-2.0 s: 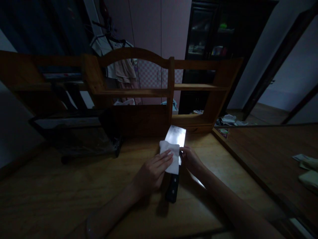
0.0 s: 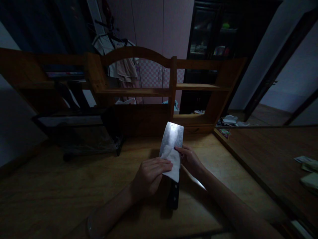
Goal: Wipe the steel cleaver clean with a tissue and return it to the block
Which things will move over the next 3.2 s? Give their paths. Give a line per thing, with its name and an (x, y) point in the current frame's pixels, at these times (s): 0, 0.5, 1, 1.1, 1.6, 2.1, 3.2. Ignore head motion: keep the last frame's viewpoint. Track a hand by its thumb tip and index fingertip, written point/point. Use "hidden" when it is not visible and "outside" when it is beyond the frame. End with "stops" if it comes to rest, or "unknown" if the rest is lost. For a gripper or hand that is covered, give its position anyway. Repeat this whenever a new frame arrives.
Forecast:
left hand: (163, 174)/(175, 169) (164, 175)/(178, 167) (167, 176)/(181, 168) (166, 175)/(179, 169) (164, 171)/(177, 162) (165, 175)/(179, 169) (166, 173)/(181, 171)

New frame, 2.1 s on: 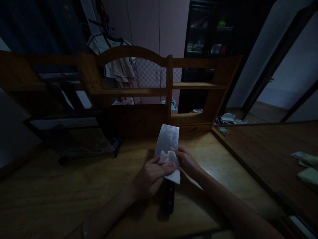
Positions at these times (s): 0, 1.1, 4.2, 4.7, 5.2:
steel cleaver with black handle: (167, 149) (167, 150) hidden hidden (189, 158)
white tissue: (170, 165) (171, 164) (172, 158) (179, 169) (173, 162)
left hand: (163, 176)/(177, 169) (164, 174)/(178, 171) (163, 174)/(174, 161) (168, 186)/(185, 171) (165, 178)/(178, 164)

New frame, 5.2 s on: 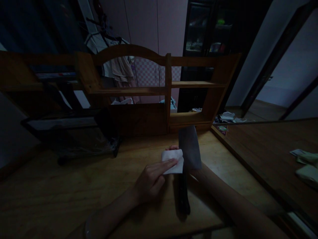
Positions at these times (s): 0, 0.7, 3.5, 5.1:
steel cleaver with black handle: (189, 157) (189, 156) (186, 157) (169, 154)
white tissue: (172, 161) (178, 167) (174, 167) (180, 167)
left hand: (165, 177)/(177, 163) (167, 183)/(184, 168) (166, 178)/(178, 169) (170, 183)/(185, 169)

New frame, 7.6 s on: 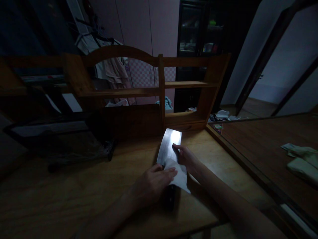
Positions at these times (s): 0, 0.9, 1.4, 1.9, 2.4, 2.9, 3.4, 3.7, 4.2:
steel cleaver with black handle: hidden (171, 155) (171, 154) (171, 153) (171, 153) (175, 151) (178, 149) (180, 148) (176, 149)
white tissue: (178, 175) (178, 175) (173, 182) (174, 180) (177, 179) (179, 176) (163, 163) (157, 144) (177, 167)
left hand: (169, 183)/(179, 174) (169, 187)/(181, 176) (167, 183)/(178, 172) (163, 178)/(172, 173) (168, 182)/(179, 175) (169, 188)/(178, 183) (152, 157)/(153, 166) (154, 153)/(154, 150) (167, 178)/(175, 169)

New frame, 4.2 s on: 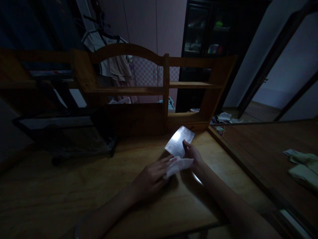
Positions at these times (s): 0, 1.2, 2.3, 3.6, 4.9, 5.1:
steel cleaver with black handle: (177, 149) (184, 146) (180, 149) (184, 147) (182, 140) (174, 146)
white tissue: (178, 166) (179, 173) (160, 148) (175, 163) hidden (174, 173)
left hand: (168, 177)/(176, 168) (168, 179)/(179, 169) (159, 158)/(161, 167) (168, 172)/(174, 171) unknown
right hand: (182, 142)/(179, 143) (189, 138)/(188, 137) (183, 141)/(182, 140) (190, 139)/(189, 138) (188, 133)/(188, 131) (181, 137)/(180, 135)

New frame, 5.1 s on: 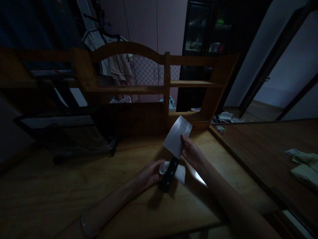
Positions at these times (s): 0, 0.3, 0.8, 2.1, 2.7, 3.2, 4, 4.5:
steel cleaver with black handle: (175, 145) (171, 149) (183, 138) (186, 142) (193, 139) (179, 142) hidden hidden
white tissue: (175, 172) (175, 170) (170, 176) (167, 154) (167, 150) (171, 156) (146, 137) (171, 156)
left hand: (165, 162)/(170, 164) (165, 162)/(170, 163) (163, 163)/(167, 167) (163, 160)/(169, 160) (164, 163)/(168, 166) (166, 169)/(169, 170) (150, 154)/(152, 152) (150, 169)/(171, 152)
right hand: (182, 136)/(181, 134) (177, 138)/(175, 136) (191, 130)/(190, 128) (193, 135)/(192, 134) (201, 136)/(201, 131) (185, 137)/(184, 136) unknown

